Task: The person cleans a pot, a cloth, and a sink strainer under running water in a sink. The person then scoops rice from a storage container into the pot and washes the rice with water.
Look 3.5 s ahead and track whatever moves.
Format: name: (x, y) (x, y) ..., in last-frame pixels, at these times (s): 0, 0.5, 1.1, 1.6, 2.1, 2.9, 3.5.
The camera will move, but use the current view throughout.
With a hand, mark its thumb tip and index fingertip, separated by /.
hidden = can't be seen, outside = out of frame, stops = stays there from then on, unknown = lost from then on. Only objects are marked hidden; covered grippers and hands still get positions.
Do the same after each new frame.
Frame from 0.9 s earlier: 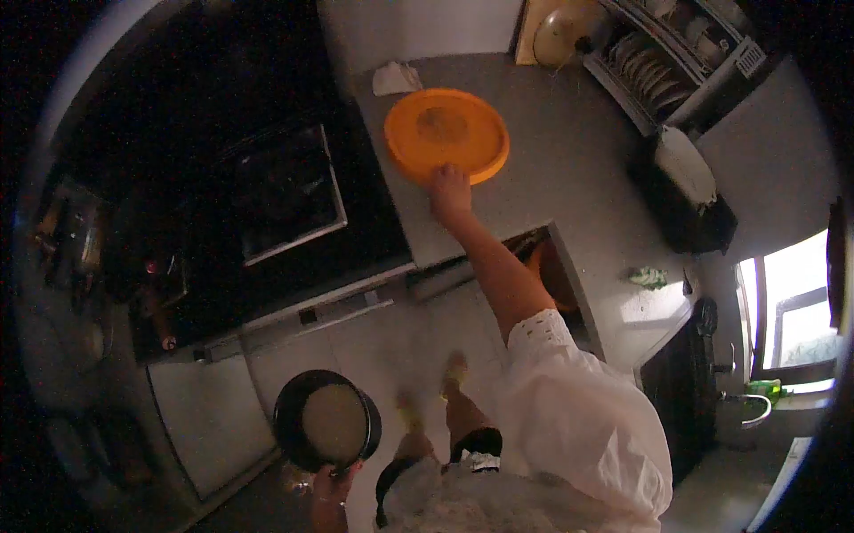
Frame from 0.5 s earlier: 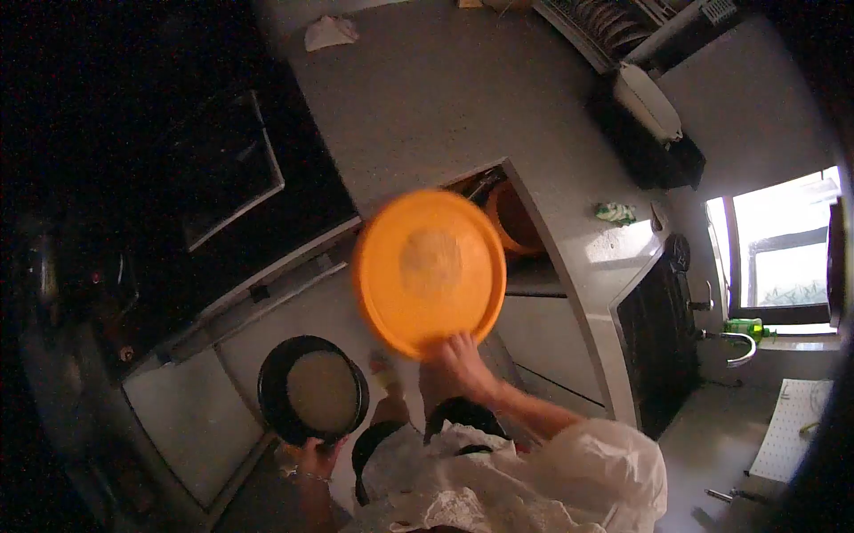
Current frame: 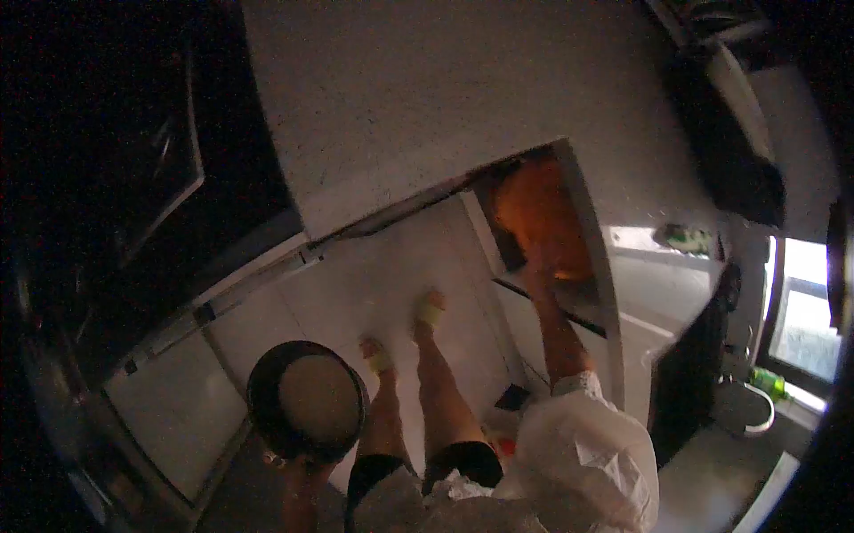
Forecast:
black pot with rice: (308, 402) (314, 386) (283, 427) (272, 420) (352, 445) (728, 401) (677, 390)
gray cabinet door with dark edge: (400, 213) (402, 212) (404, 211) (502, 244) (529, 248) hidden hidden
left hand: (306, 452)/(314, 440) (304, 449)/(315, 450) (304, 485)/(296, 468) (285, 475)/(292, 462) (342, 512)/(339, 486) (720, 408)/(716, 399) (672, 389)/(668, 368)
right hand: (532, 258)/(537, 244) (529, 228)/(533, 217) (347, 286)/(335, 269) (460, 364)/(463, 350) (546, 326)/(552, 313) (703, 465)/(701, 459) (730, 391)/(733, 382)

